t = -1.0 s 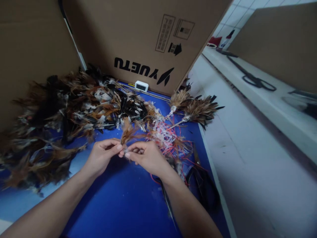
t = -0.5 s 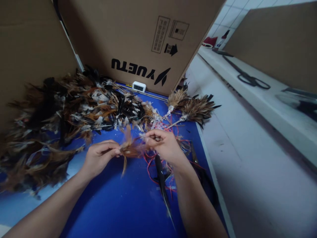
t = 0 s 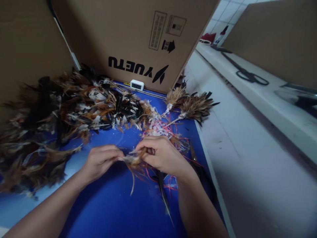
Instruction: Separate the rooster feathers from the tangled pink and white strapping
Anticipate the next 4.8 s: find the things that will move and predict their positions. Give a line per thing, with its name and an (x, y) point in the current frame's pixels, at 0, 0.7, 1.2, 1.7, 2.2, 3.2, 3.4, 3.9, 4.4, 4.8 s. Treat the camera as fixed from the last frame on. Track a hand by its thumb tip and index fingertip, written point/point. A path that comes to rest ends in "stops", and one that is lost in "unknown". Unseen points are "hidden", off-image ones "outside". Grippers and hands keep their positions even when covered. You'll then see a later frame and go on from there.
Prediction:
small brown feather tuft: (134, 160) (135, 160) (135, 161) (135, 161) (134, 160) (123, 145) (122, 142) (122, 136) (125, 137) (125, 137)
left hand: (122, 156)/(123, 159) (123, 157)/(124, 161) (123, 158)/(125, 162) (124, 159)/(126, 162) (125, 159)/(127, 161) (122, 157)/(119, 163) (121, 157)/(118, 161) (121, 153)/(116, 156) (123, 154)/(120, 156) (125, 153)/(122, 155)
right hand: (145, 153)/(136, 155) (139, 158)/(133, 161) (140, 158)/(134, 162) (138, 159)/(131, 162) (135, 158)/(129, 162) (176, 150)/(172, 147) (175, 161)/(171, 161) (166, 162)/(161, 161) (166, 154)/(158, 149) (168, 146)/(163, 147)

